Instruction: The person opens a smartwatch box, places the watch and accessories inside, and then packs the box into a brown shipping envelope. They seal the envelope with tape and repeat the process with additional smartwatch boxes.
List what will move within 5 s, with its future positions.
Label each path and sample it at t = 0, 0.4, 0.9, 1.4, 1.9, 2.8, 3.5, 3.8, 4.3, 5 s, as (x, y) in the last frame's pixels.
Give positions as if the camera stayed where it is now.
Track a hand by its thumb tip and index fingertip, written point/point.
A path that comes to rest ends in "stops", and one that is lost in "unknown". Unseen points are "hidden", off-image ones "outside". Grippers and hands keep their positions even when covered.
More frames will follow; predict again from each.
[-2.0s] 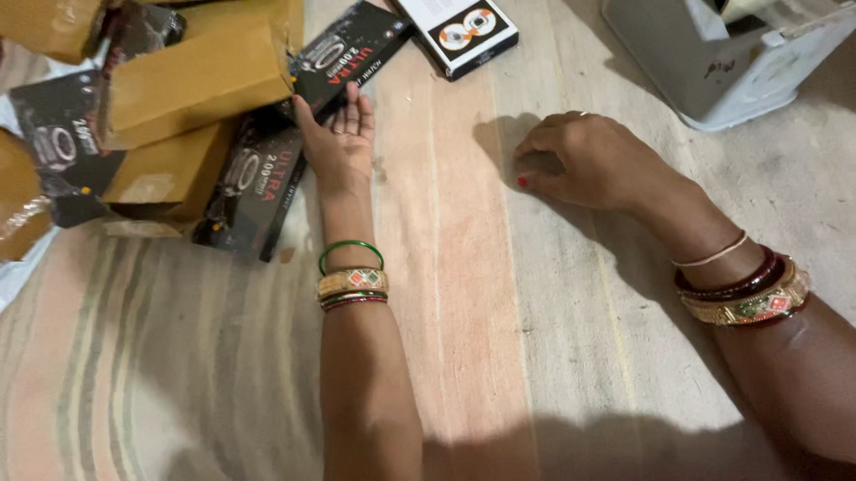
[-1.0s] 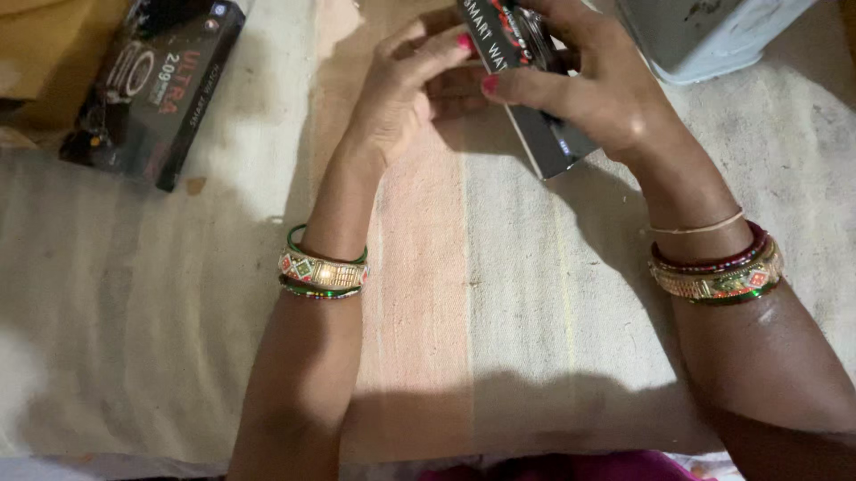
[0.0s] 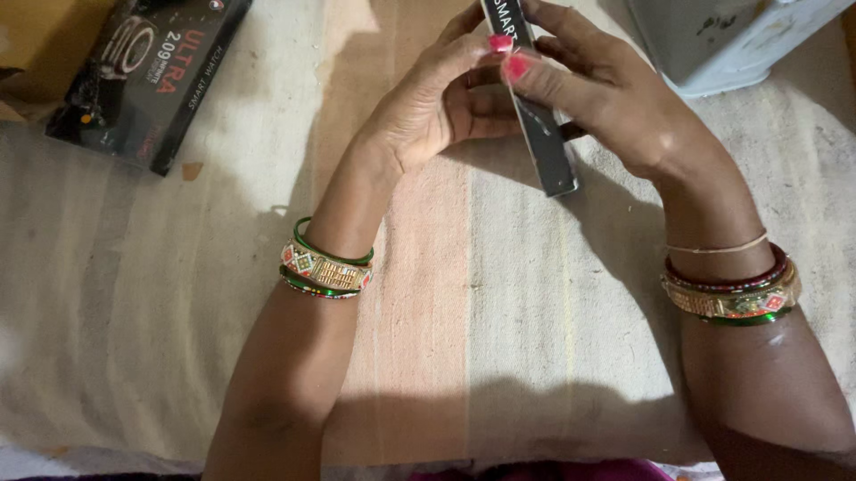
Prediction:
black ULTRA smartwatch box lid: (532, 96) (536, 92) (527, 94) (562, 88) (595, 66) (599, 53) stops
white smartwatch box tray: hidden (522, 100) (515, 104) (459, 95) (451, 82) (377, 67) (395, 85) (397, 81) (306, 57) (368, 79)
long orange watch strap: hidden hidden hidden (487, 89) (488, 82) (491, 66) (435, 58) (434, 41) (346, 56) (407, 82)
short orange watch strap with buckle: hidden hidden hidden hidden hidden (465, 78) (465, 78) (465, 78) (465, 78) (476, 30)
white charging cable: hidden hidden hidden (450, 112) (510, 163) stops
silver smartwatch body: hidden hidden hidden (434, 0) (499, 7) (485, 10) stops
white paper leaflet: hidden hidden hidden (520, 68) (569, 58) stops
left hand: (482, 38)/outside (481, 51)/outside (479, 62)/outside (439, 32)/(480, 39) (486, 50)/outside outside outside outside outside outside
right hand: (522, 69)/(526, 3) (522, 72)/outside (522, 80)/(513, 8) (557, 29)/outside (556, 50)/outside (484, 150)/(494, 142) (493, 108)/(486, 75) (489, 90)/(477, 80) (514, 75)/(518, 55) (533, 25)/(515, 21)

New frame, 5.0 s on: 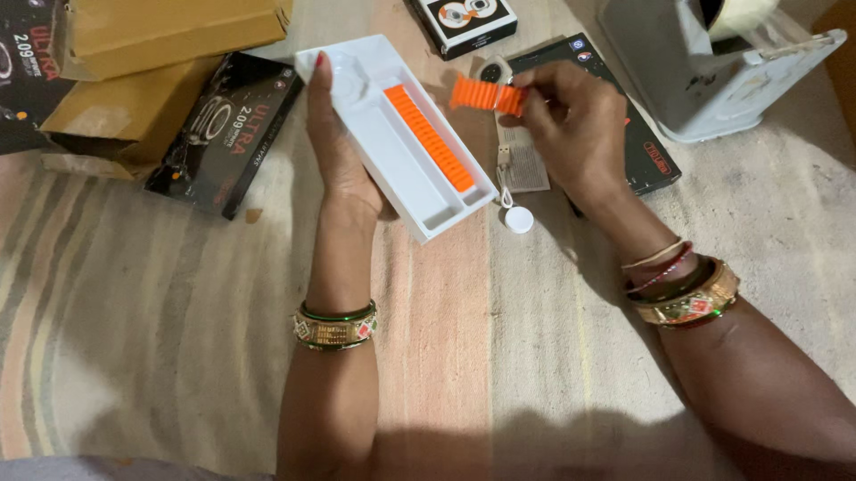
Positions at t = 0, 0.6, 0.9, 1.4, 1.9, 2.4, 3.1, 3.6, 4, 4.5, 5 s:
white smartwatch box tray: (396, 136) (411, 137) (395, 129) (389, 131) (423, 139) (480, 162) (389, 124) (401, 129) (427, 136) (426, 139) (433, 144)
long orange watch strap: (428, 138) (441, 135) (429, 128) (422, 131) (457, 144) (511, 168) (428, 123) (435, 129) (456, 142) (454, 144) (460, 151)
short orange watch strap with buckle: (487, 96) (455, 155) (446, 147) (439, 152) (470, 166) (519, 220) (442, 142) (448, 148) (470, 165) (472, 168) (475, 174)
white charging cable: (510, 195) (510, 195) (510, 195) (509, 209) (524, 157) (463, 192) (400, 159) (407, 162) (429, 174) (432, 176) (435, 179)
silver smartwatch body: (494, 72) (494, 72) (494, 72) (494, 72) (494, 72) hidden hidden (556, 25) (659, 68) (645, 73) (567, 48)
left hand: (326, 65)/(364, 64) (341, 72)/(407, 60) (296, 57)/(383, 43) (290, 66)/(382, 55) (354, 70)/(402, 66) (417, 76)/(459, 79) (295, 63)/(341, 50) (307, 61)/(383, 44) (339, 48)/(426, 55) (339, 60)/(433, 58) (352, 61)/(437, 58)
right hand: (534, 91)/(519, 88) (479, 152)/(480, 145) (539, 107)/(540, 94) (494, 164)/(494, 133) (532, 92)/(534, 81) (475, 128)/(474, 115) (481, 98)/(465, 55) outside/(548, 11) outside/(637, 29) outside (588, 45)/(574, 53)

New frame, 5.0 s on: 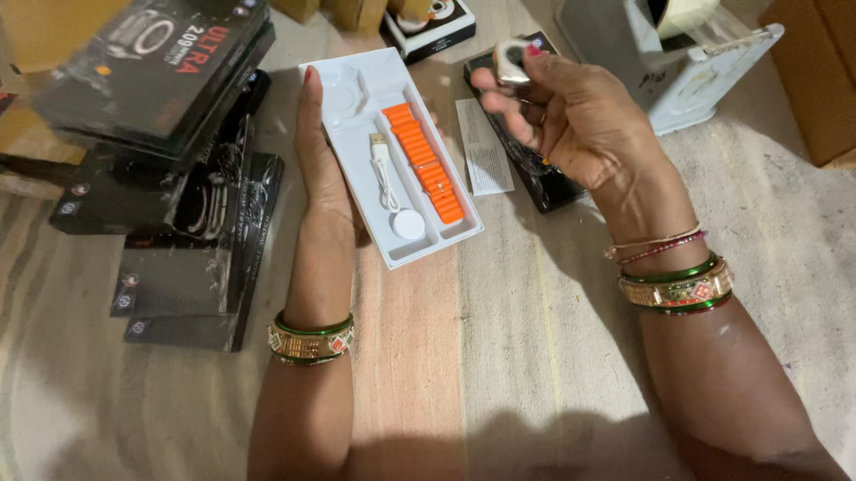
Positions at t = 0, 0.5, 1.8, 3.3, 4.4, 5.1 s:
black ULTRA smartwatch box lid: (535, 140) (535, 140) (535, 140) (396, 139) (468, 145) outside
white smartwatch box tray: (392, 156) (441, 199) (394, 166) (370, 166) hidden hidden
long orange watch strap: (421, 162) (467, 219) (423, 174) hidden hidden hidden
short orange watch strap with buckle: (435, 184) (462, 255) (433, 200) hidden hidden hidden
white charging cable: (392, 191) (420, 232) (388, 200) hidden hidden hidden
silver smartwatch body: (516, 60) (475, 79) (350, 95) hidden hidden hidden
white paper leaflet: (484, 147) hidden (474, 113) hidden hidden hidden
left hand: (302, 77)/(392, 73) (397, 87)/(484, 116) (300, 76)/(391, 83) (314, 91)/(385, 76) (394, 96)/(422, 123) outside
right hand: (535, 57)/(522, 65) (488, 107)/(478, 66) (495, 124)/(492, 126) (396, 209)/(420, 104) (472, 128)/(465, 119) outside

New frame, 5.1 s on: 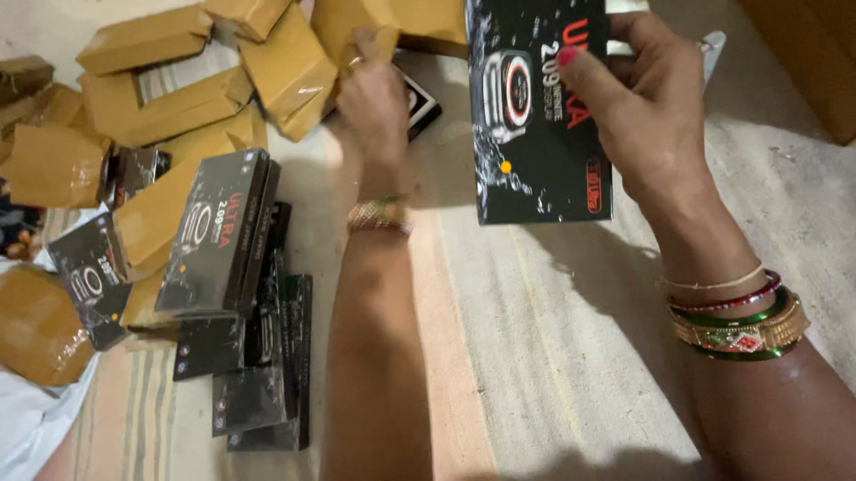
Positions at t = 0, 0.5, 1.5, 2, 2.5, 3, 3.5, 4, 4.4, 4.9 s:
black ULTRA smartwatch box lid: (540, 100) (595, 77) (510, 147) (522, 146) (516, 154) (518, 169) (508, 178) (504, 183) (494, 162) hidden
brown cardboard shipping mailer: (401, 20) (388, 213) (407, 307) (399, 304) (402, 307) (400, 314) (401, 318) (404, 303) (400, 280) (395, 271)
left hand: (376, 60)/(351, 25) (281, 209)/(279, 199) (517, 284)/(456, 230) (502, 260)/(436, 207) (502, 258)/(464, 229) (504, 271)/(426, 207) (512, 275)/(423, 204) (471, 315)/(426, 194) (490, 260)/(399, 155) (489, 260)/(431, 179)
right hand: (567, 55)/(569, 30) (701, 2)/(690, 27) (534, 119)/(547, 94) (564, 119)/(589, 92) (562, 125)/(581, 105) (546, 154)/(569, 127) (531, 152)/(549, 134) (532, 160)/(541, 136) (508, 165)/(510, 130) (488, 178)/(475, 164)

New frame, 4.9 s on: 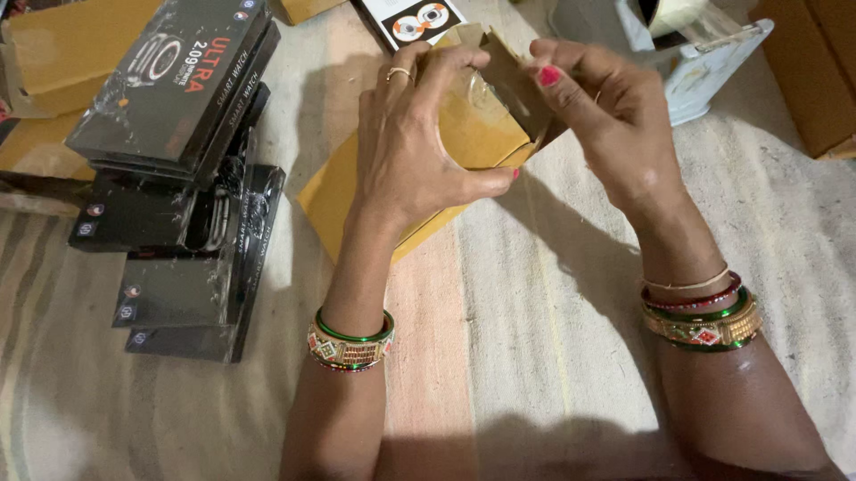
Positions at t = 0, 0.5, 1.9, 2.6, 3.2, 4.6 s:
brown cardboard shipping mailer: (417, 150) (413, 152) (379, 220) (373, 209) (368, 216) (376, 210)
strip of clear tape: hidden hidden hidden hidden outside (716, 36)
left hand: (504, 176)/(479, 61) (505, 134)/(445, 53) (482, 223)/(476, 124) (480, 219)/(471, 155) (472, 220)/(463, 157) (461, 223)/(471, 146)
right hand: (545, 74)/(532, 57) (522, 127)/(519, 67) (484, 152)/(485, 129) outside outside (717, 57)/(729, 53)

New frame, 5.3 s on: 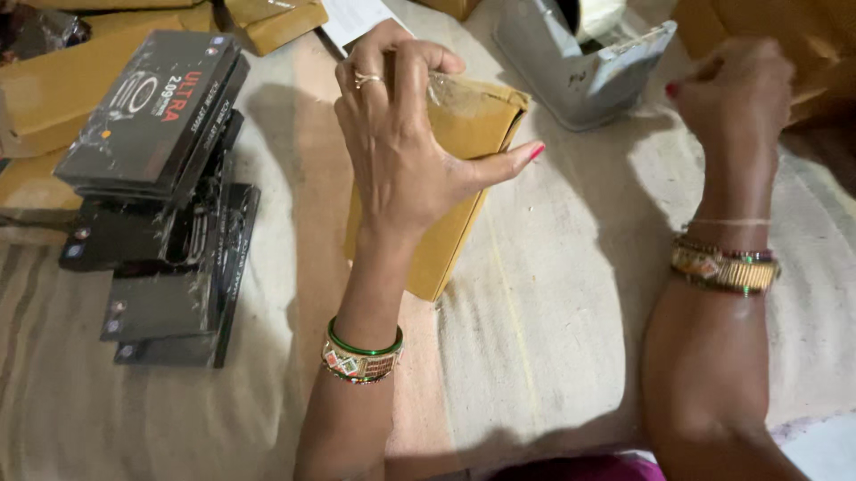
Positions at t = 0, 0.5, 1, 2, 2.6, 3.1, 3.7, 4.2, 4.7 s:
brown cardboard shipping mailer: (435, 184) (423, 189) (417, 185) (422, 186) (423, 195) (429, 176) (448, 194) (421, 207) (435, 200)
strip of clear tape: (653, 96) (494, 57) (462, 59) (446, 78) hidden hidden hidden hidden hidden
left hand: (527, 138)/(446, 72) (522, 155)/(424, 34) (505, 148)/(416, 33) (487, 173)/(431, 60) (449, 248)/(418, 101) (443, 204)/(387, 121) (381, 118)/(340, 104) (417, 151)/(369, 132) (369, 135)/(352, 131)
right hand: (683, 84)/(697, 75) (522, 40)/(531, 40) (501, 37)/(508, 16) (465, 82)/(463, 61) (474, 128)/(480, 105) (522, 59)/(493, 90) (481, 110)/(499, 83) (415, 173)/(423, 115) (440, 148)/(473, 95)

